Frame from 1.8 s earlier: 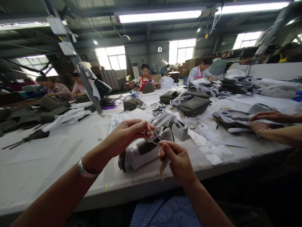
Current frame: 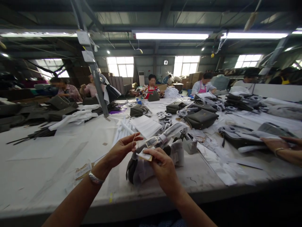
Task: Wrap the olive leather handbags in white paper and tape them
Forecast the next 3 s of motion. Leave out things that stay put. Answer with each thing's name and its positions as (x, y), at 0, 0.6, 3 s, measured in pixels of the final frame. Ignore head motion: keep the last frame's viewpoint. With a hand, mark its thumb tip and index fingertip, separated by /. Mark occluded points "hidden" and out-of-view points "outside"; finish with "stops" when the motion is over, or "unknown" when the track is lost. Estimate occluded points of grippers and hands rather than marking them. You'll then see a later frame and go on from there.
olive handbag wrapped in white paper: (155, 159) (155, 159) (190, 140)
left hand: (137, 142)/(139, 134) (143, 152)/(146, 142) (157, 116)/(159, 115)
right hand: (147, 158)/(143, 153) (145, 152)/(140, 147) (243, 121)/(238, 118)

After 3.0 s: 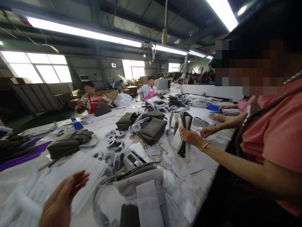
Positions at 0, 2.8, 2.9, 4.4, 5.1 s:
olive handbag wrapped in white paper: (139, 199) (160, 127) stops
olive handbag with gold clasp: (152, 131) (81, 165) (81, 168) outside outside
left hand: (71, 183)/(82, 171) (61, 153)/(55, 153) (63, 157)/(55, 158) outside outside/(81, 208)
right hand: (184, 134)/(180, 134) (87, 201)/(95, 178) (84, 206)/(89, 184) outside outside

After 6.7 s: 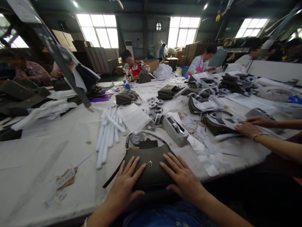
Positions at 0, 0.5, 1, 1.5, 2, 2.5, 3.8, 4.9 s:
left hand: (141, 189)/(145, 165) (136, 183)/(149, 174) (145, 188)/(152, 175) (144, 187)/(152, 174) (143, 186)/(152, 174) stops
right hand: (171, 183)/(160, 164) (167, 183)/(155, 169) (153, 169)/(152, 167) (153, 168)/(152, 168) (153, 170)/(152, 171) (183, 177)/(183, 178) (199, 181)/(197, 176) (143, 115)/(145, 112)

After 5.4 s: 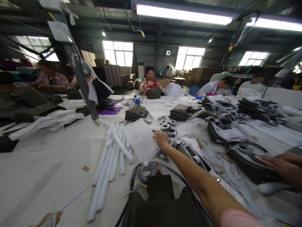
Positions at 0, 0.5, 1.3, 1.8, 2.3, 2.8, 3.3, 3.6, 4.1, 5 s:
white wrapping paper sheet: (142, 139) (146, 137) outside (161, 217) outside outside stops
right hand: (154, 137)/(153, 135) (157, 142)/(155, 141) outside outside/(160, 223) outside outside outside outside outside outside

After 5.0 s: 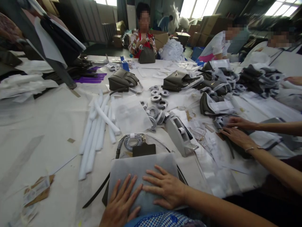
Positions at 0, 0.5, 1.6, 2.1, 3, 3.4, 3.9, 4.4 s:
olive handbag with gold clasp: (144, 183) (144, 183) (144, 183) (144, 183) (145, 178) (144, 179) (144, 178) (141, 177)
white wrapping paper sheet: (143, 182) (144, 180) (145, 185) (145, 184) (147, 175) (144, 175) stops
right hand: (156, 204)/(144, 188) (155, 178)/(150, 171) (153, 167)/(155, 165) (152, 166)/(156, 166) (143, 143)/(142, 138) (155, 183)/(145, 183) (152, 186)/(145, 184) (147, 186)/(147, 184)

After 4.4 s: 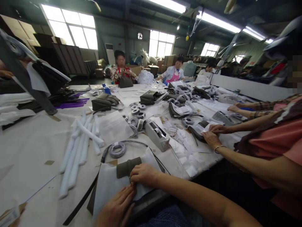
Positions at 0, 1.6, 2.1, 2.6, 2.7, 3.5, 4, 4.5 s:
white foam strip: hidden hidden hidden (134, 116) (128, 146) (124, 183) (127, 187) (127, 185)
right hand: (132, 183)/(133, 182) (151, 115)/(151, 113) (148, 111)/(150, 110) (150, 117)/(150, 114) (150, 143)/(147, 142) (138, 189)/(126, 176) (133, 195)/(124, 187) (135, 194)/(126, 184)

